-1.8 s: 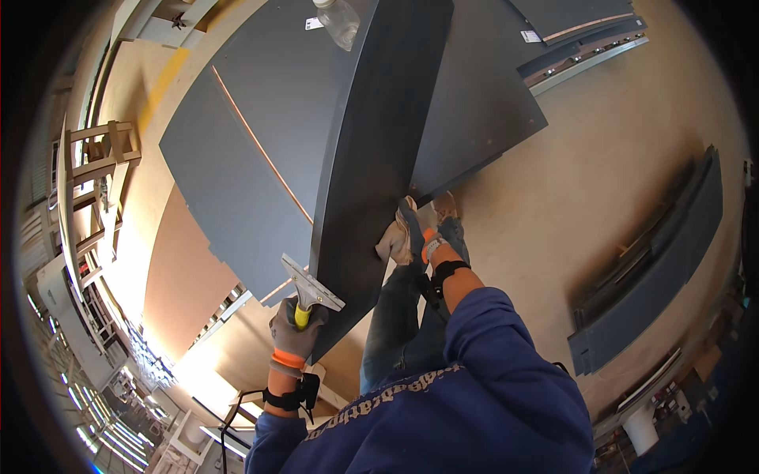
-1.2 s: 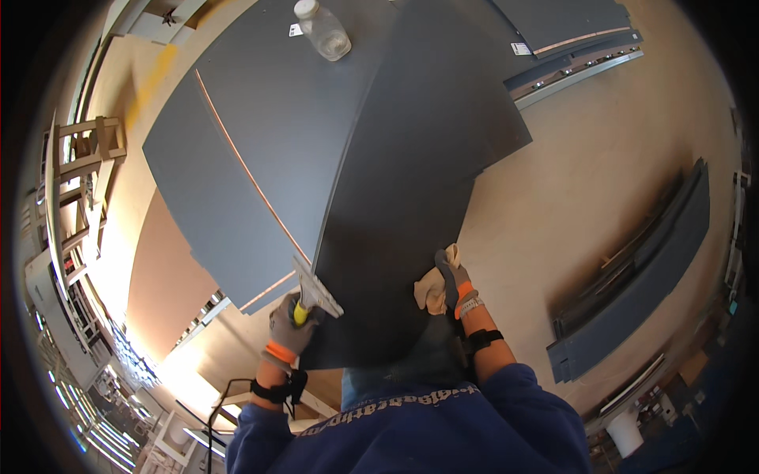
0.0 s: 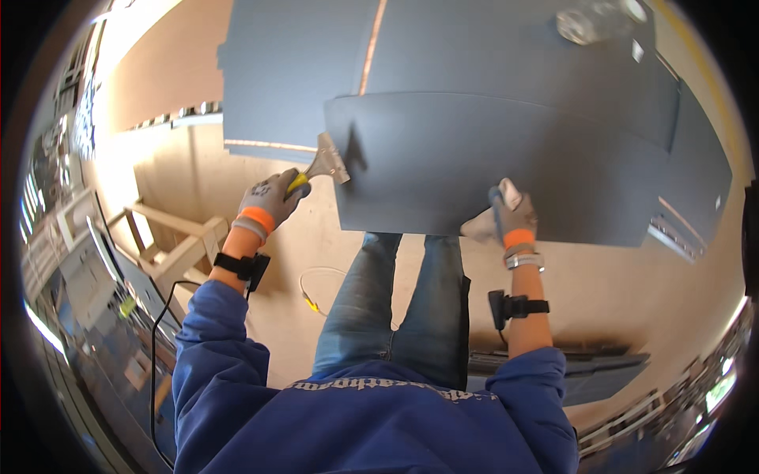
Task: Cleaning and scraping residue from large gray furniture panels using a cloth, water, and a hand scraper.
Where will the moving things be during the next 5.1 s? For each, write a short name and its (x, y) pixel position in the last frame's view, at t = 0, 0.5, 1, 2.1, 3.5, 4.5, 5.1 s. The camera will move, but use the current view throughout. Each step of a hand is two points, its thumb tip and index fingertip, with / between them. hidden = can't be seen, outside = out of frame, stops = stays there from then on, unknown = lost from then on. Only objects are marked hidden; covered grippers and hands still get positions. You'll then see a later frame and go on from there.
dark gray rectangular panel: (510, 160) (509, 166) (505, 167) (521, 175) (517, 160) (508, 167) (508, 167)
yellow-handled scraper: (320, 164) (321, 132) (338, 129) (457, 113) (645, 145) (482, 187) (330, 227)
beige cloth: (486, 220) (501, 206) (499, 209) (510, 219) (535, 241) (496, 281) (414, 304)
left hand: (302, 188)/(292, 173) (301, 150)/(301, 126) (316, 144)/(320, 125) (439, 123)/(429, 114) (639, 145)/(632, 134) (457, 204)/(457, 184) (311, 246)/(309, 227)
right hand: (490, 195)/(505, 199) (502, 176)/(524, 175) (502, 179)/(521, 179) (527, 193)/(533, 199) (555, 233)/(551, 231) (516, 268)/(514, 262) (424, 274)/(426, 282)

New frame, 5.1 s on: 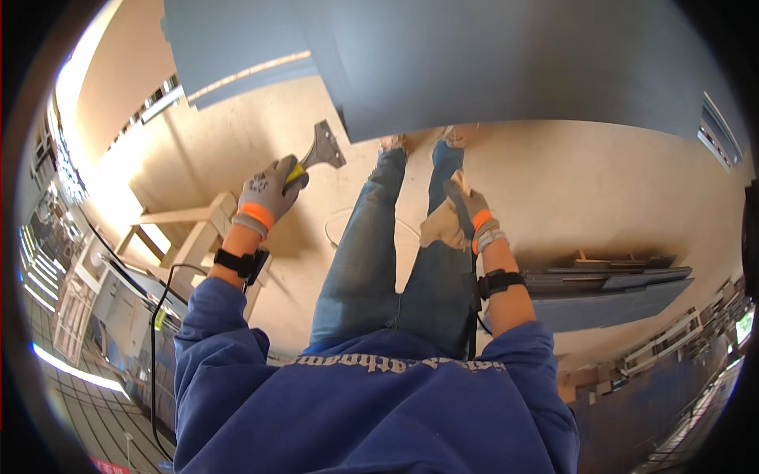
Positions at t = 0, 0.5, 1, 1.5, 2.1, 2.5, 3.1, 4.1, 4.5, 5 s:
yellow-handled scraper: (318, 152) (339, 145) (338, 139) (335, 141) (330, 141) (327, 143) (365, 131) (473, 94) (506, 86) (556, 86)
left hand: (299, 181)/(292, 160) (322, 172)/(313, 153) (321, 166)/(313, 148) (316, 167)/(308, 156) (314, 167)/(305, 159) (311, 167)/(301, 161) (344, 157)/(334, 148) (452, 117)/(434, 99) (488, 106)/(470, 85) (536, 100)/(519, 80)
right hand: (448, 184)/(452, 195) (451, 173)/(453, 181) (459, 177)/(457, 185) (462, 183)/(460, 190) (464, 188)/(465, 195) (464, 190)/(465, 195) (461, 190)/(463, 196) (477, 206)/(466, 210) (488, 196)/(473, 198) (451, 87)/(447, 80)

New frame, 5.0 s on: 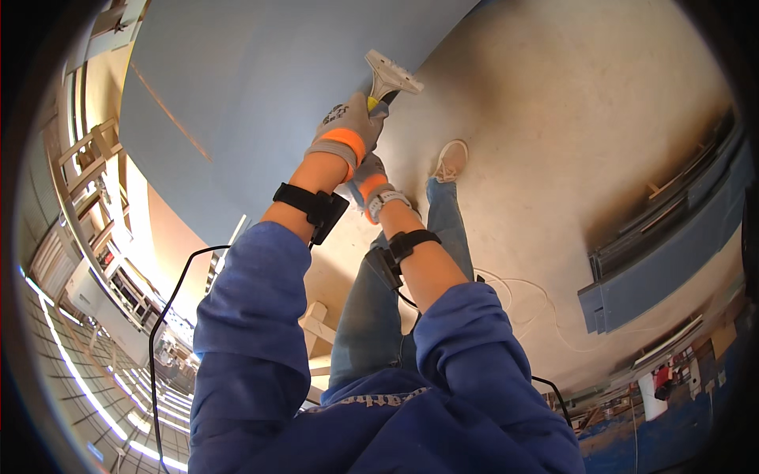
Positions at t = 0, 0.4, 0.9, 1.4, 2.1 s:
yellow-handled scraper: (387, 81) (408, 48) (434, 7) outside outside
left hand: (377, 113)/(358, 111) (401, 79)/(381, 81) (431, 33)/(409, 39) outside outside
right hand: (335, 159)/(345, 149) (337, 152)/(333, 158) (321, 163)/(326, 169) (349, 111)/(364, 116) (354, 125)/(366, 123)

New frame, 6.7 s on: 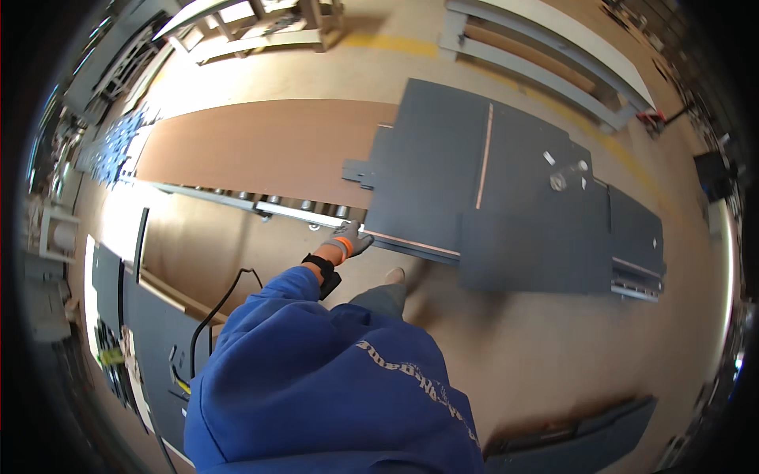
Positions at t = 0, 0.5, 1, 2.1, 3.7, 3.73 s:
dark gray rectangular panel: (540, 252) (540, 252) (546, 257) (526, 235) (593, 435) (592, 435)
beige cloth: hidden (475, 361) (538, 313) (534, 306) (497, 426) (498, 427)
left hand: (371, 238)/(356, 226) (402, 251)/(388, 258) (448, 264)/(436, 272) (471, 194)/(457, 213) (655, 372)/(645, 365) (655, 370)/(647, 364)

